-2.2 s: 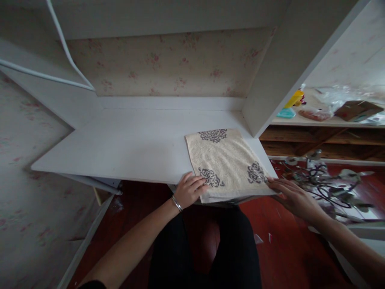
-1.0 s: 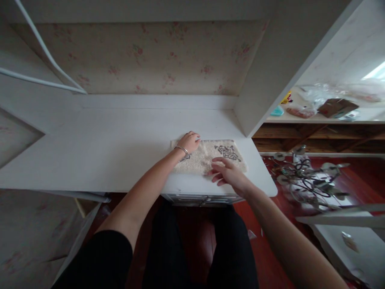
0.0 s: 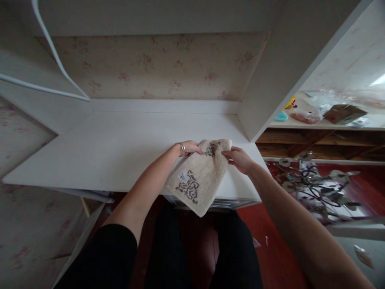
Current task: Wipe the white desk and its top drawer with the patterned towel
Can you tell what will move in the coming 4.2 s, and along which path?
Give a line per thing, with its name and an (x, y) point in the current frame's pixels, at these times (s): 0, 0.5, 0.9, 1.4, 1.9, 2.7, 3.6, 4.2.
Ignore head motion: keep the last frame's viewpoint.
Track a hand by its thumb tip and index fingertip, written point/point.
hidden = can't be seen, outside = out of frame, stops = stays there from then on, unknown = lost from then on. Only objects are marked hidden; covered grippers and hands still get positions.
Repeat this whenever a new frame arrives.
cream patterned towel: (200, 175) (191, 166) (195, 165) (192, 162) (172, 155) stops
left hand: (203, 155)/(205, 151) (175, 156)/(180, 157) (175, 158)/(182, 162) (203, 171)/(204, 161) (177, 169)/(178, 158) (145, 171)/(146, 164) stops
right hand: (220, 153)/(220, 150) (217, 172)/(203, 168) (221, 173)/(205, 168) (229, 215)/(218, 204) (254, 183)/(254, 173) (256, 184)/(255, 176) stops

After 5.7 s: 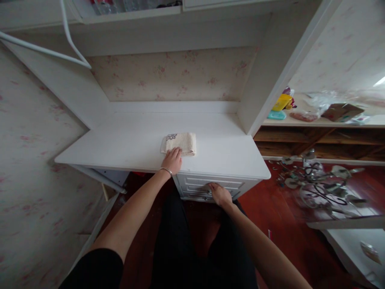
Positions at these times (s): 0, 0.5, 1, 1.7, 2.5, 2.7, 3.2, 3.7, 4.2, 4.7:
cream patterned towel: (179, 144) (179, 144) (179, 143) (186, 158) (183, 172) (193, 182) (197, 191) (217, 193) (233, 212) (223, 233)
wooden drawer with white front: (211, 184) (216, 205) (217, 216) (219, 228) stops
left hand: (181, 159)/(182, 149) (181, 159)/(182, 151) (182, 153)/(185, 146) (183, 164)/(187, 157) (185, 181)/(194, 172) (199, 194)/(206, 184) (198, 201)/(202, 188) (229, 209)/(229, 190) (250, 234)/(253, 221) (229, 252)/(238, 247)
right hand: (211, 186)/(208, 187) (216, 241)/(211, 246) (218, 266)/(212, 267) outside outside outside/(213, 288) outside/(213, 288) (219, 286)/(216, 287) (219, 286)/outside (221, 287)/outside

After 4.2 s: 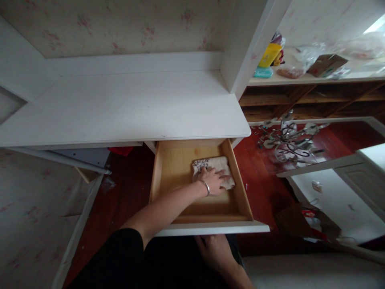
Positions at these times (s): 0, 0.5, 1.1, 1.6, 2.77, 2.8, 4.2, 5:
cream patterned towel: (213, 173) (203, 192) (178, 164) (210, 160) (179, 165) (179, 163) (185, 190) (205, 159)
left hand: (227, 189)/(230, 178) (207, 206)/(216, 201) (178, 172)/(191, 168) (212, 169)/(221, 166) (179, 169)/(190, 169) (179, 168)/(191, 167) (183, 198)/(196, 197) (207, 170)/(218, 166)

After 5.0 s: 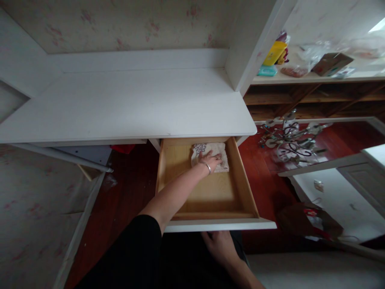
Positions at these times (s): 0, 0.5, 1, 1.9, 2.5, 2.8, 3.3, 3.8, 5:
cream patterned towel: (210, 157) (220, 192) (183, 188) (182, 158) (182, 157) (184, 157) (177, 160) (206, 152) (230, 205)
left hand: (212, 168)/(222, 164) (222, 203)/(233, 204) (182, 202)/(196, 195) (185, 177)/(189, 159) (184, 161)/(191, 159) (182, 165)/(188, 155) (178, 155)/(176, 151) (212, 153)/(208, 146) (218, 212)/(227, 212)

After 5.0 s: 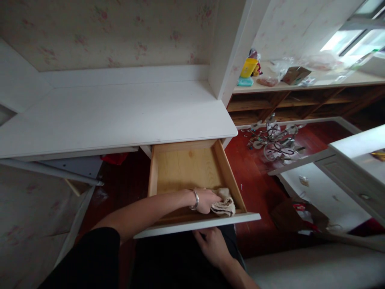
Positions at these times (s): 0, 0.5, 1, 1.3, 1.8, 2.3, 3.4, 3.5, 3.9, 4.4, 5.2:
cream patterned towel: (219, 202) (172, 207) (162, 175) (168, 163) (172, 168) (168, 160) (217, 163) (220, 171) (220, 202) (164, 202) (165, 168)
left hand: (209, 210)/(217, 209) (161, 210)/(168, 213) (158, 178)/(161, 180) (164, 164)/(169, 164) (168, 173)/(171, 164) (171, 157)/(169, 153) (217, 175)/(223, 164) (217, 185)/(224, 176) (208, 209)/(214, 209) (157, 205)/(159, 209) (160, 170)/(163, 171)

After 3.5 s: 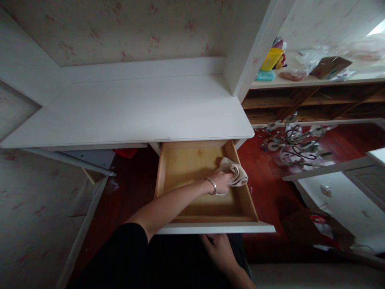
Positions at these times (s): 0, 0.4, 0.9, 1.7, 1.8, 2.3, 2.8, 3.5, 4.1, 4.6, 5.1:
cream patterned towel: (231, 174) (230, 208) (171, 201) (173, 166) (171, 170) (184, 187) (174, 166) (221, 156) (231, 203) (171, 188) (173, 162)
left hand: (227, 189)/(235, 180) (215, 214)/(222, 215) (164, 203)/(166, 208) (168, 168)/(171, 169) (168, 173)/(171, 173) (171, 186)/(178, 184) (170, 164)/(171, 161) (224, 161)/(226, 151) (220, 215)/(231, 214) (168, 189)/(167, 192) (174, 162)/(175, 164)

